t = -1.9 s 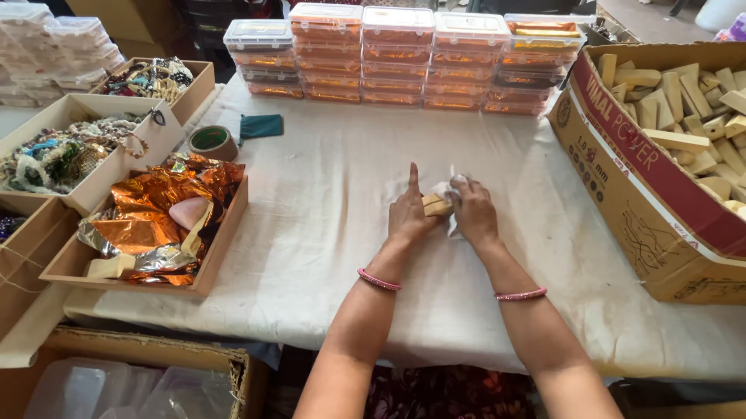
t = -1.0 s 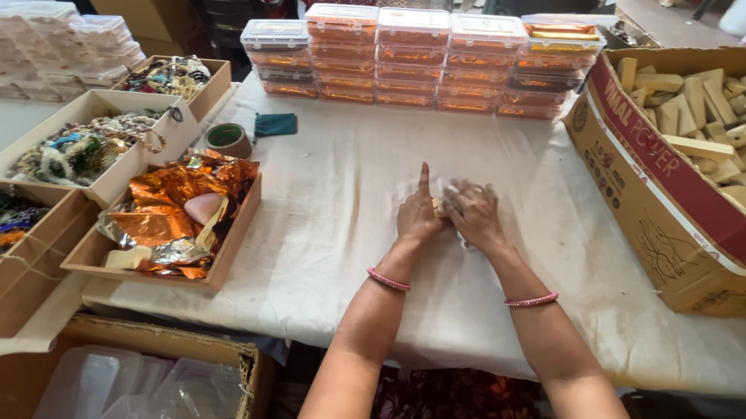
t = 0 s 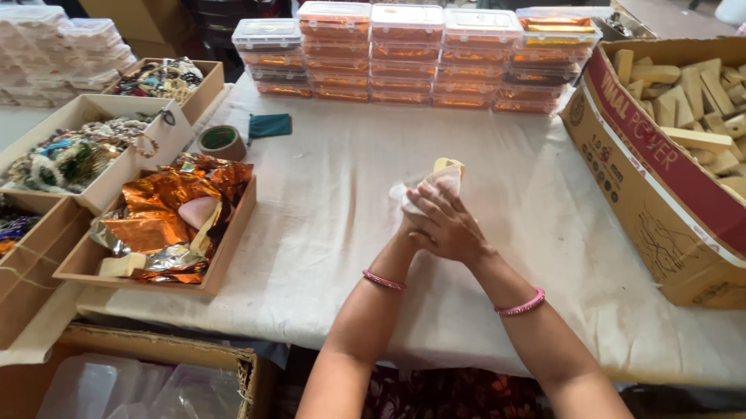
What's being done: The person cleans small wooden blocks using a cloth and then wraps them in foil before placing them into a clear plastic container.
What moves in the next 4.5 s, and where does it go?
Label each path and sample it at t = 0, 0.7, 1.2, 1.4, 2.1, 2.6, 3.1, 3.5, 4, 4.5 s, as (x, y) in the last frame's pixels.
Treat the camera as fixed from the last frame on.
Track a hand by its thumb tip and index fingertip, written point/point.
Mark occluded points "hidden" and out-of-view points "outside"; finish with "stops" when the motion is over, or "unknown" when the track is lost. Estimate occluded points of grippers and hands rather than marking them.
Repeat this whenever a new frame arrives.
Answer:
white cloth: (422, 190) (451, 200) (417, 197) (468, 189) (469, 197) (442, 182) (457, 209) (456, 185) (482, 174) (465, 171)
small wooden block: (445, 168) (434, 170) (426, 171) (453, 225) (449, 205) (445, 200) (441, 194) (437, 189) (459, 208) (448, 221)
small wooden block: (457, 170) (447, 172) (439, 174) (458, 230) (454, 215) (450, 209) (446, 202) (443, 196) (465, 214) (452, 225)
left hand: (436, 191)/(449, 181) (448, 217)/(442, 198) (418, 176)/(425, 164) (458, 193)/(473, 185) (459, 228)/(439, 174) (434, 181)/(447, 177) (459, 214)/(458, 195) (450, 186)/(429, 167) (463, 191)/(477, 194) (447, 184)/(459, 178)
right hand: (419, 221)/(414, 198) (449, 200)/(445, 188) (419, 231)/(417, 207) (462, 199)/(470, 175) (471, 192)/(479, 192) (439, 208)/(442, 180) (459, 190)/(459, 180) (455, 194)/(459, 187) (495, 173)/(501, 153) (468, 185)/(465, 172)

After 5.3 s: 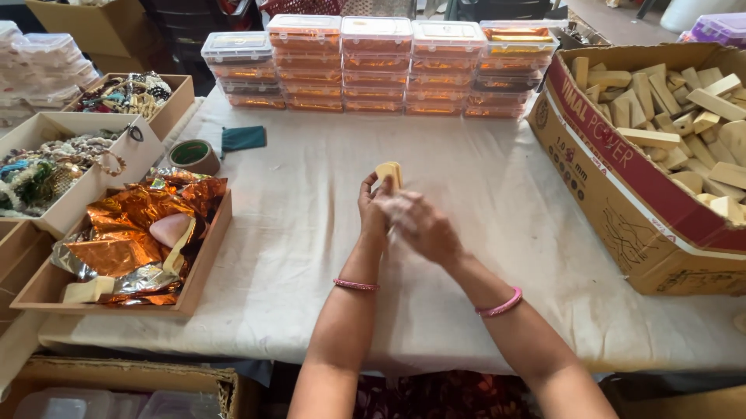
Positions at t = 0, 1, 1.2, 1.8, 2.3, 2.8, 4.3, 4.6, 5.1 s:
white cloth: (394, 206) (442, 192) (452, 179) (404, 206) (443, 182) (445, 185) (453, 181) (402, 182) (449, 185)
small wooden block: (385, 176) (431, 212) (435, 209) (386, 187) (429, 215) (435, 219) (426, 212) (395, 171) (427, 213)
small wooden block: (395, 176) (436, 218) (437, 218) (396, 185) (436, 221) (441, 224) (434, 220) (405, 170) (431, 220)
left hand: (389, 178)/(383, 172) (425, 197)/(432, 191) (441, 225)/(436, 181) (388, 182)/(385, 178) (431, 204)/(442, 196) (435, 207)/(442, 195) (424, 199)/(436, 197) (393, 189)/(407, 180) (436, 226)/(429, 182)
right hand: (397, 219)/(398, 200) (452, 183)/(449, 171) (463, 176)/(471, 162) (404, 212)/(408, 190) (451, 188)/(462, 167) (449, 192)/(452, 180) (442, 192)/(448, 168) (399, 220)/(396, 194) (444, 191)/(447, 174)

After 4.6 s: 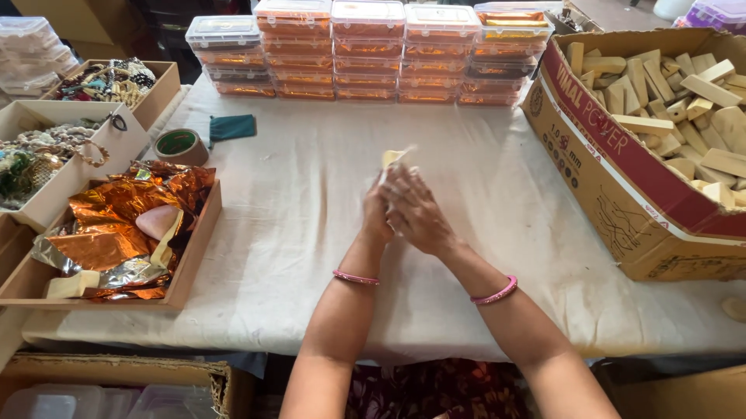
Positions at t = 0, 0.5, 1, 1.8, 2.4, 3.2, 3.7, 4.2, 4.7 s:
white cloth: (396, 169) (443, 173) (430, 198) (419, 197) (419, 211) (398, 187) (406, 161) (453, 174) (415, 203)
small wooden block: (389, 159) (422, 201) (414, 206) (406, 202) (403, 203) (376, 178) (403, 187) (431, 197) (398, 197)
small wooden block: (399, 158) (425, 208) (417, 215) (408, 209) (405, 212) (386, 178) (410, 191) (435, 204) (401, 204)
left hand: (387, 177)/(401, 168) (430, 214)/(423, 169) (414, 184)/(419, 166) (426, 222)/(406, 169) (416, 230)/(397, 175) (377, 168)/(372, 162) (395, 179)/(406, 172) (437, 205)/(430, 175) (417, 217)/(395, 176)
right hand: (393, 207)/(390, 182) (438, 178)/(441, 161) (430, 190)/(430, 180) (421, 205)/(416, 188) (415, 197)/(410, 187) (395, 204)/(397, 188) (394, 207)/(402, 167) (449, 175)/(452, 160) (414, 197)/(417, 178)

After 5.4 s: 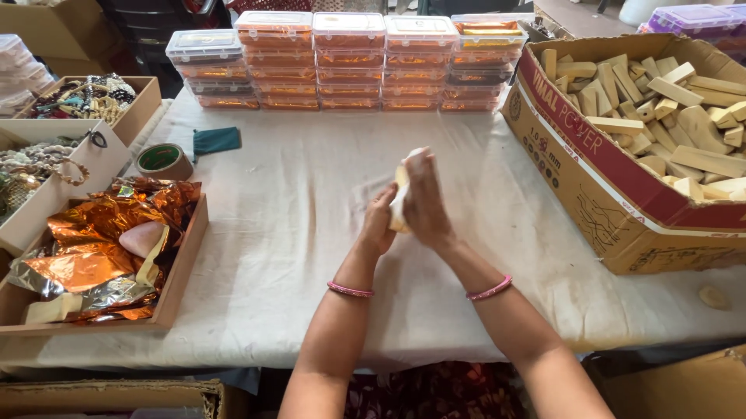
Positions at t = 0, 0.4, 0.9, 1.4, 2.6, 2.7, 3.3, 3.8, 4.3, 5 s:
white cloth: (408, 180) (416, 182) (412, 203) (416, 171) (414, 189) (403, 195) (428, 180) (429, 178) (422, 175) (423, 220)
small wooden block: (399, 192) (407, 222) (376, 185) (396, 220) (366, 201) (354, 213) (354, 213) (354, 213) (354, 213) (377, 184)
small wooden block: (403, 198) (412, 229) (405, 206) hidden (396, 186) (384, 182) (403, 203) (405, 197) (404, 223) (405, 188)
left hand: (394, 189)/(404, 183) (400, 188)/(416, 187) (377, 181)/(378, 172) (395, 181)/(412, 182) (381, 188)/(368, 173) (379, 182)/(373, 169) (411, 191)/(406, 181) (411, 194)/(412, 176) (409, 189)/(422, 187) (381, 197)/(368, 174)
right hand: (413, 188)/(419, 157) (410, 198)/(405, 170) (413, 196)/(414, 176) (415, 183)/(417, 169) (401, 192)/(403, 180) (392, 195)/(397, 181) (435, 176)/(435, 162) (438, 172)/(434, 162) (421, 186)/(417, 175) (413, 196)/(413, 183)

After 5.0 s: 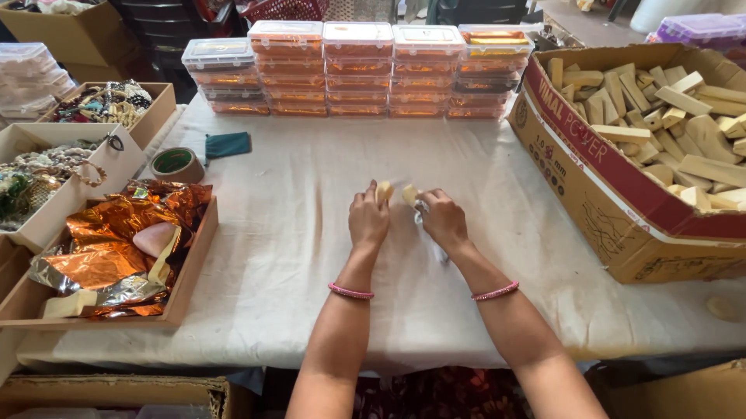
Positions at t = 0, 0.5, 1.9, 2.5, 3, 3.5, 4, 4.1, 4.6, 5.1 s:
white cloth: (428, 227) (405, 212) (431, 204) (436, 226) (435, 228) (432, 207) (429, 185) (427, 183) (422, 193) (417, 191)
small wooden block: (382, 192) (378, 196) (404, 213) (418, 200) (416, 185) (412, 180) (411, 181) (409, 182) (405, 175) (401, 180)
small wooden block: (410, 196) (390, 197) (407, 224) (415, 223) (410, 215) (406, 217) (412, 215) (409, 216) (405, 213) (402, 215)
left hand: (387, 203)/(374, 181) (375, 184)/(373, 176) (411, 235)/(387, 176) (415, 233)/(393, 176) (412, 229)/(396, 176) (413, 220)/(396, 169) (416, 225)/(403, 185) (416, 223)/(404, 193) (409, 222)/(388, 172) (405, 219)/(387, 172)
right hand: (418, 203)/(419, 191) (385, 223)/(391, 193) (412, 209)/(412, 194) (429, 202)/(432, 186) (424, 209)/(428, 190) (407, 199)/(407, 184) (420, 195)/(422, 186) (420, 192)/(423, 183) (413, 203)/(415, 191) (411, 207)/(410, 195)

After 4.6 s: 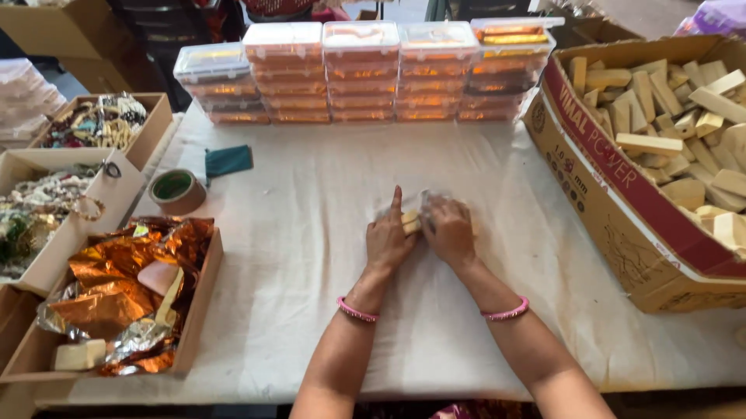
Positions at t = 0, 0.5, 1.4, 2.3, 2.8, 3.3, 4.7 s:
white cloth: (429, 207) (423, 206) (424, 193) (425, 200) (425, 192) (424, 234) (412, 239)
small wooden block: (409, 218) (407, 220) (402, 203) (402, 206) (401, 203) (406, 198) (382, 209)
small wooden block: (413, 227) (410, 230) (405, 214) (404, 216) (404, 214) (412, 206) (390, 216)
left hand: (417, 234)/(393, 186) (413, 232)/(393, 187) (411, 226)/(387, 178) (411, 226)/(386, 178) (412, 228)/(383, 178) (404, 219)/(379, 179) (148, 272)/(135, 253)
right hand: (420, 217)/(421, 205) (418, 223)/(417, 209) (420, 210)/(414, 195) (419, 207)/(418, 192) (413, 209)/(418, 185) (417, 206)/(426, 206) (185, 275)/(190, 279)

